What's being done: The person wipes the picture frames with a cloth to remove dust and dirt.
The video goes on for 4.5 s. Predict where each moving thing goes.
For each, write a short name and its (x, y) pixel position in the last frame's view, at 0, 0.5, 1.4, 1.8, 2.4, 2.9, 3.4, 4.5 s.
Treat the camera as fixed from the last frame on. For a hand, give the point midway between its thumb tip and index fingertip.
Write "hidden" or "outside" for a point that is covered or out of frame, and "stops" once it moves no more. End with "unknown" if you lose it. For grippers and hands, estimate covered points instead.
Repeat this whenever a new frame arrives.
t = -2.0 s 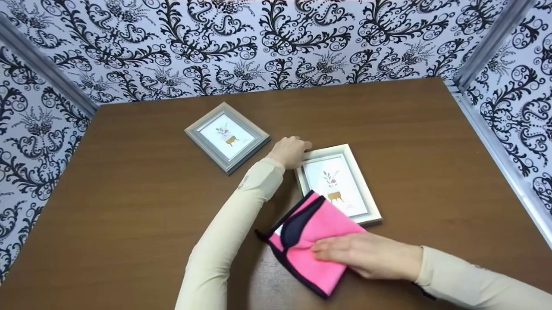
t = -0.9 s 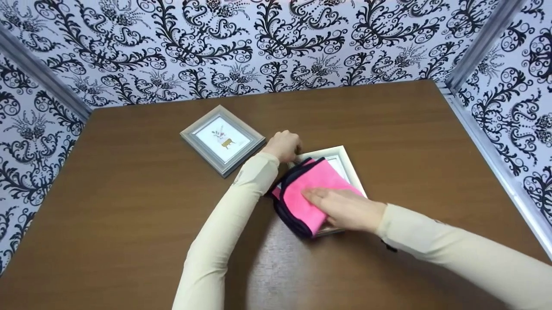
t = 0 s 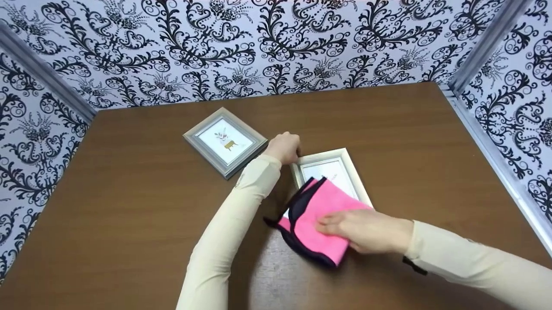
pink cloth with black trim: (321, 220) (314, 199) (313, 192) (315, 223) (306, 205) (308, 186) (321, 226) (313, 208)
right hand: (330, 231) (317, 210) (315, 208) (308, 245) (296, 230) (293, 207) (310, 251) (302, 230)

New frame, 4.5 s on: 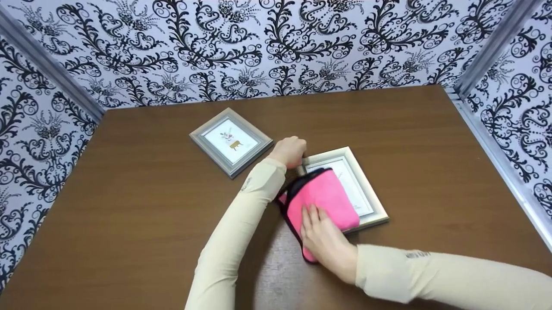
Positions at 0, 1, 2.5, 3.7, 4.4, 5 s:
pink cloth with black trim: (317, 208) (308, 176) (302, 158) (303, 159) (307, 169) (307, 149)
left hand: (303, 161) (276, 183) (315, 219) (315, 223) (311, 221) (314, 224)
right hand: (306, 230) (307, 188) (294, 164) (298, 168) (306, 185) (300, 161)

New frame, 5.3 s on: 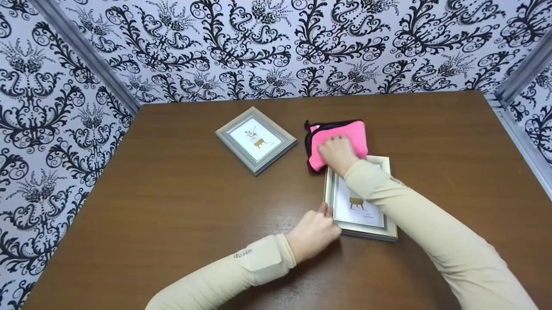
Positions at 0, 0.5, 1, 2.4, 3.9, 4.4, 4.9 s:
pink cloth with black trim: (336, 143) (336, 155) (336, 180) (385, 147) (410, 147) (388, 149) (375, 152)
cream picture frame: (360, 195) (359, 196) (358, 196) (364, 183) (378, 136) stops
left hand: (331, 226) (333, 228) (332, 231) (336, 216) (350, 163) (273, 159) (260, 165)
right hand: (328, 155) (328, 166) (332, 198) (399, 147) (437, 146) (411, 147) (396, 150)

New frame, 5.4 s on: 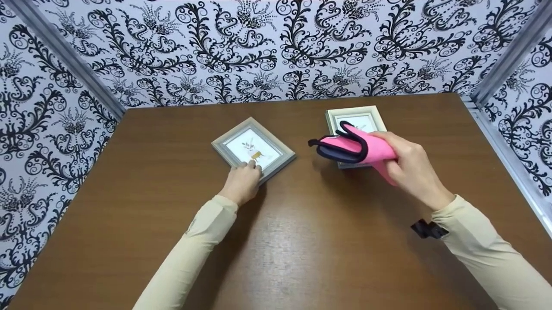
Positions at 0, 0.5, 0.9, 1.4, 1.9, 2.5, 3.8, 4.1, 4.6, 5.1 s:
pink cloth with black trim: (356, 148) (347, 146) (338, 144) (304, 145) (304, 153) (305, 152) (309, 148) (291, 155) (280, 159) (314, 153)
gray picture frame: (253, 151) (272, 168) (287, 183) (304, 197) (309, 200) (305, 199) (306, 199) (306, 199) (306, 200) (313, 201)
left hand: (258, 180) (272, 204) (283, 222) (297, 239) (302, 240) (289, 236) (289, 240) (289, 241) (288, 243) (296, 245)
right hand: (377, 147) (367, 143) (357, 143) (322, 142) (309, 163) (306, 163) (312, 159) (290, 166) (282, 169) (314, 164)

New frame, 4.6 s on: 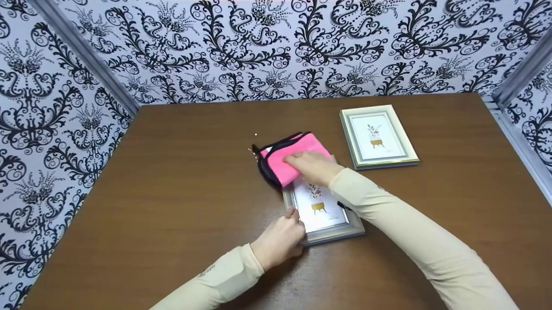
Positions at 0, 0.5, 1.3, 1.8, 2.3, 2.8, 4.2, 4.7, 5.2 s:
pink cloth with black trim: (292, 158) (326, 153) (300, 166) (337, 159) (303, 171) (306, 174) (319, 174) (347, 163) (356, 195)
left hand: (299, 244) (307, 246) (307, 247) (310, 244) (306, 247) stops
right hand: (294, 169) (326, 164) (305, 177) (337, 171) (304, 185) (313, 188) (321, 188) (351, 174) (361, 207)

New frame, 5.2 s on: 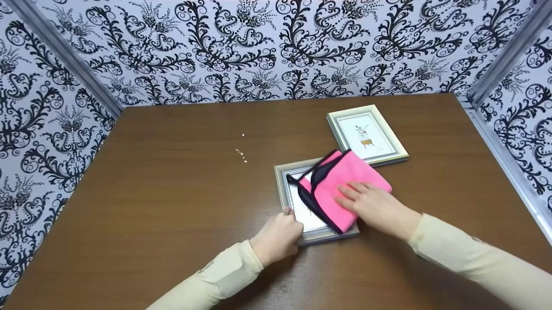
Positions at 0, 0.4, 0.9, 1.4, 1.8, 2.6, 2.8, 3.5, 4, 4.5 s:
pink cloth with black trim: (342, 191) (353, 211) (335, 173) (332, 160) (336, 179) (357, 207) (352, 190) (341, 154) (348, 176) (360, 206)
right hand: (347, 203) (353, 225) (337, 188) (333, 175) (338, 192) (352, 221) (349, 198) (336, 160) (347, 187) (357, 220)

